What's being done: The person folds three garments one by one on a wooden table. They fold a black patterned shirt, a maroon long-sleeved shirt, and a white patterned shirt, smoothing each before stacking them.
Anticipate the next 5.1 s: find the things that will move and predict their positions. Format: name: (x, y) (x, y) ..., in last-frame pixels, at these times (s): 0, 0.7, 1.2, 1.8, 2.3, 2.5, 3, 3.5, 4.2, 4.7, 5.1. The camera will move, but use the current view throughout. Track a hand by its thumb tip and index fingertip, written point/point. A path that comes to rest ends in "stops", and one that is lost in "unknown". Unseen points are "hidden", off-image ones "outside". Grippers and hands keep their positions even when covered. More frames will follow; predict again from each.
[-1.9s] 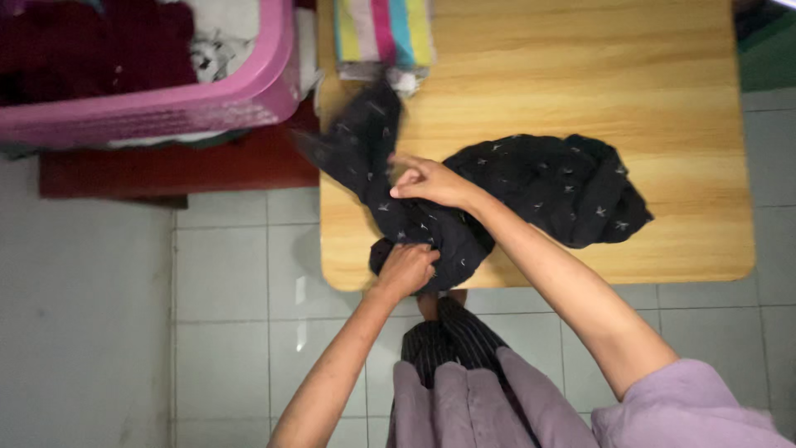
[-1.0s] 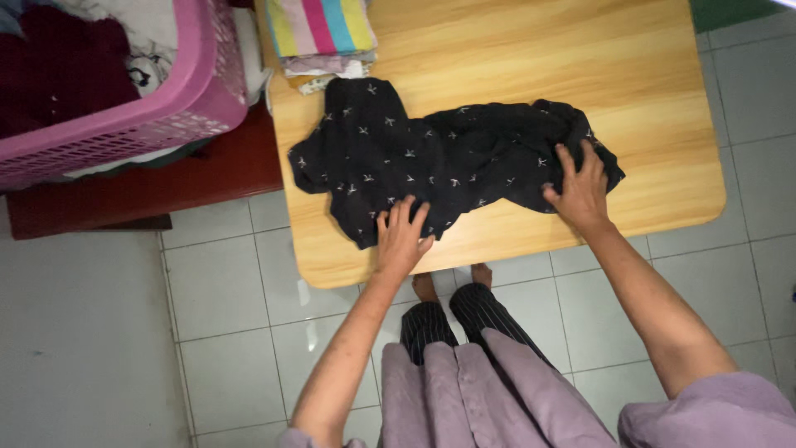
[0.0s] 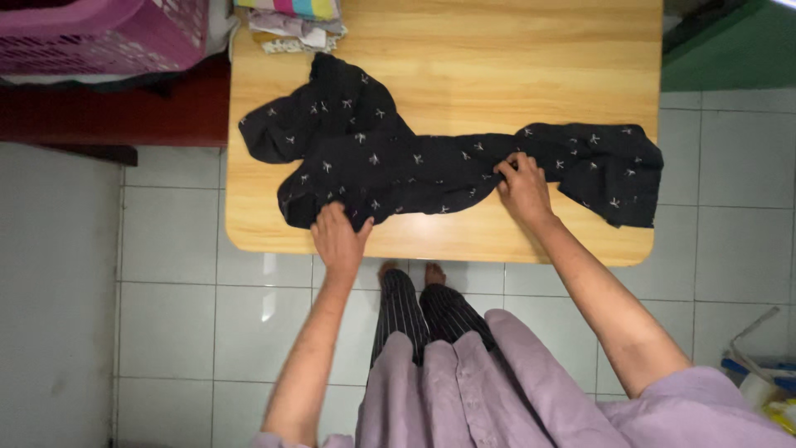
black patterned shirt: (429, 172) (410, 106) (402, 156) (400, 148) (390, 77) (403, 84) (407, 130) (396, 137) (406, 145) (408, 137) (431, 155)
left hand: (369, 219)/(339, 205) (269, 70)/(258, 44) (312, 165)/(275, 136) (336, 175)/(336, 158) (251, 34)/(255, 14) (252, 130)/(246, 110) (395, 213)/(404, 188) (412, 200)/(416, 187) (395, 213)/(400, 202) (391, 196)/(401, 187) (421, 161)/(427, 150)
right hand: (501, 184)/(496, 169) (515, 99)/(522, 98) (477, 161)/(481, 154) (492, 132)/(492, 131) (529, 89)/(528, 54) (521, 117)/(504, 91) (532, 179)/(546, 165) (578, 170)/(570, 180) (625, 150)/(631, 157) (641, 150)/(632, 150) (596, 177)/(605, 179)

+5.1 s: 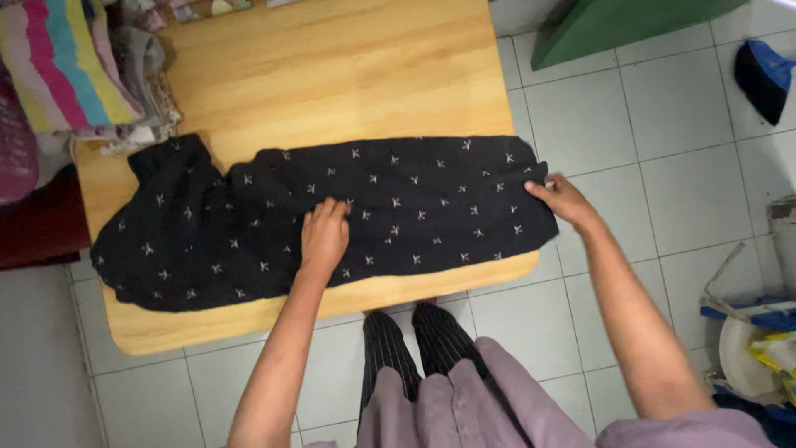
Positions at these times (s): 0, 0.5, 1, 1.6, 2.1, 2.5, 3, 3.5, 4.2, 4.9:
black patterned shirt: (354, 209) (350, 216) (347, 220) (353, 219) (341, 216) (368, 204) (355, 201) (378, 189) (389, 169) (379, 168)
left hand: (342, 221)/(345, 209) (337, 181)/(332, 180) (338, 170)/(332, 167) (339, 164)/(340, 157) (321, 221)/(314, 190) (249, 191)/(185, 178) (277, 249)/(285, 222) (193, 227)/(192, 206) (262, 196)/(259, 188) (232, 198)/(208, 178)
right hand: (527, 185)/(541, 180) (548, 170)/(548, 164) (546, 137)/(548, 141) (539, 124)/(554, 121) (466, 173)/(467, 156) (393, 193)/(391, 180) (357, 163)/(358, 159) (260, 210)/(267, 185) (405, 194)/(395, 189) (390, 202)/(385, 195)

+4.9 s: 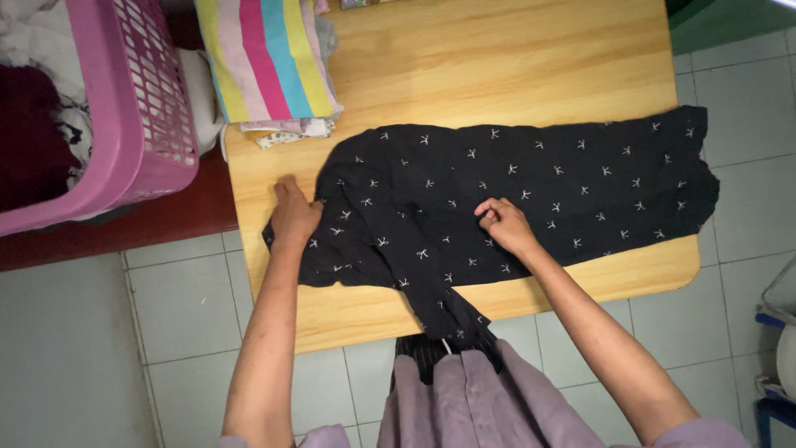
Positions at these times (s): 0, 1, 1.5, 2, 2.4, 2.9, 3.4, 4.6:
black patterned shirt: (479, 187) (501, 198) (489, 206) (490, 200) (488, 208) (493, 211) (467, 215) (443, 218)
left hand: (320, 203)/(297, 180) (349, 233)/(345, 228) (298, 203)/(264, 169) (310, 249)/(258, 235) (300, 241)/(249, 227) (287, 255)/(254, 231) (419, 265)/(424, 237) (497, 262)/(498, 247)
right hand: (485, 222)/(479, 213) (413, 246)/(431, 217) (422, 242)/(437, 218) (452, 227)/(458, 234) (443, 274)/(468, 269) (598, 153)/(601, 152) (527, 238)/(527, 241) (649, 173)/(651, 175)

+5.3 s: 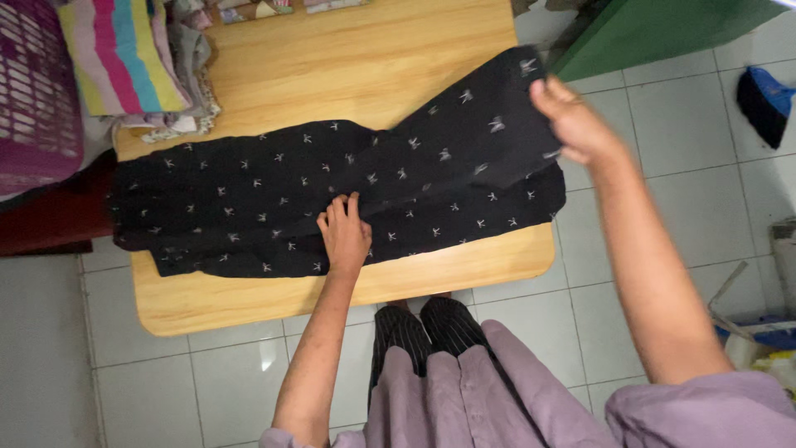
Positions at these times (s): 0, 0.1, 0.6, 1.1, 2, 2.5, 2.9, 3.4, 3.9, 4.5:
black patterned shirt: (342, 184) (345, 183) (346, 192) (343, 195) (338, 200) (333, 201) (326, 208) (369, 195) (391, 187) (375, 189)
left hand: (360, 223)/(354, 194) (357, 221)/(354, 193) (385, 240)/(387, 215) (374, 237)/(377, 222) (418, 232)/(416, 224) (414, 235)/(415, 223) (393, 260)/(389, 242) (274, 265)/(257, 248) (226, 240)/(198, 202) (182, 264)/(176, 244)
right hand: (540, 89)/(524, 86) (558, 96)/(539, 96) (515, 179)/(522, 158) (548, 167)/(557, 108) (538, 149)/(543, 142) (525, 125)/(527, 124) (546, 138)/(565, 104) (391, 236)/(384, 220) (360, 245)/(356, 231) (373, 219)/(377, 213)

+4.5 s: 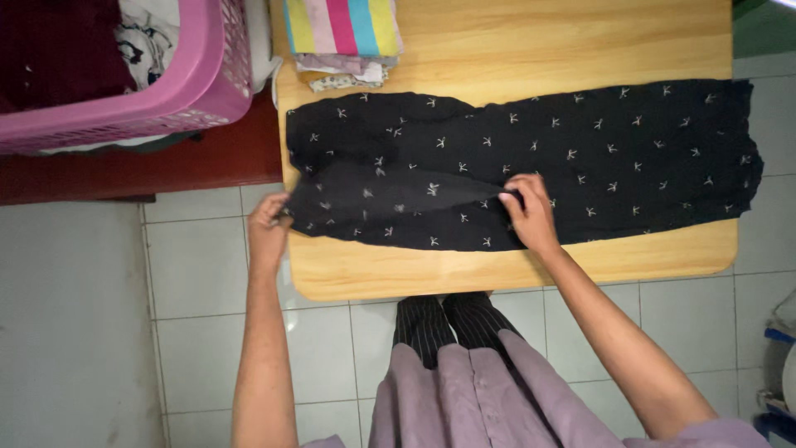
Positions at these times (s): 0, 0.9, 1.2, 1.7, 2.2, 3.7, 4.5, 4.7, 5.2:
black patterned shirt: (516, 164) (493, 174) (505, 173) (504, 163) (512, 163) (516, 162) (464, 170) stops
left hand: (293, 220)/(290, 198) (318, 154)/(317, 156) (301, 139)/(305, 132) (301, 143)/(299, 131) (312, 154)/(310, 143) (413, 201)/(408, 173) (494, 225)/(489, 201) (502, 227)/(498, 212) (506, 242)/(505, 234)
right hand: (507, 195)/(512, 189) (498, 133)/(499, 127) (485, 135)/(483, 111) (518, 95)/(515, 77) (551, 85)/(549, 81) (584, 165)/(606, 148) (676, 171)/(693, 161) (683, 160)/(690, 161) (679, 185)/(680, 197)

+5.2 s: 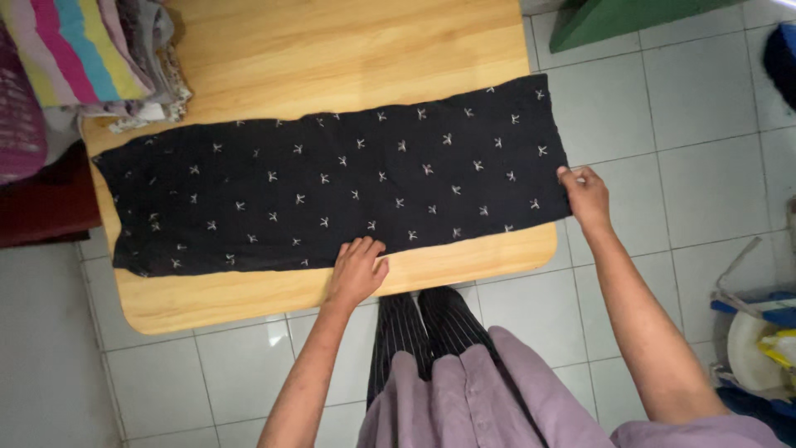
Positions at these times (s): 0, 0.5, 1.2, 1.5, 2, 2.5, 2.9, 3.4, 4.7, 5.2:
black patterned shirt: (338, 189) (348, 201) (361, 189) (366, 192) (345, 194) (360, 182) (372, 170) (365, 174) (327, 214) (330, 225)
left hand: (383, 259)/(381, 251) (357, 198)/(343, 171) (336, 172)/(317, 146) (376, 167)/(361, 139) (395, 175)/(386, 143) (349, 201)/(334, 173) (235, 256)/(211, 234) (244, 271)/(254, 231) (279, 211)/(275, 188) (400, 220)/(380, 183)
right hand: (562, 174)/(566, 186) (546, 98)/(556, 108) (528, 99)/(526, 77) (568, 91)/(571, 92) (427, 173)/(425, 151) (453, 190)/(453, 159) (441, 228)/(434, 192) (456, 208)/(441, 181) (478, 217)/(499, 164) (552, 153)/(555, 147)

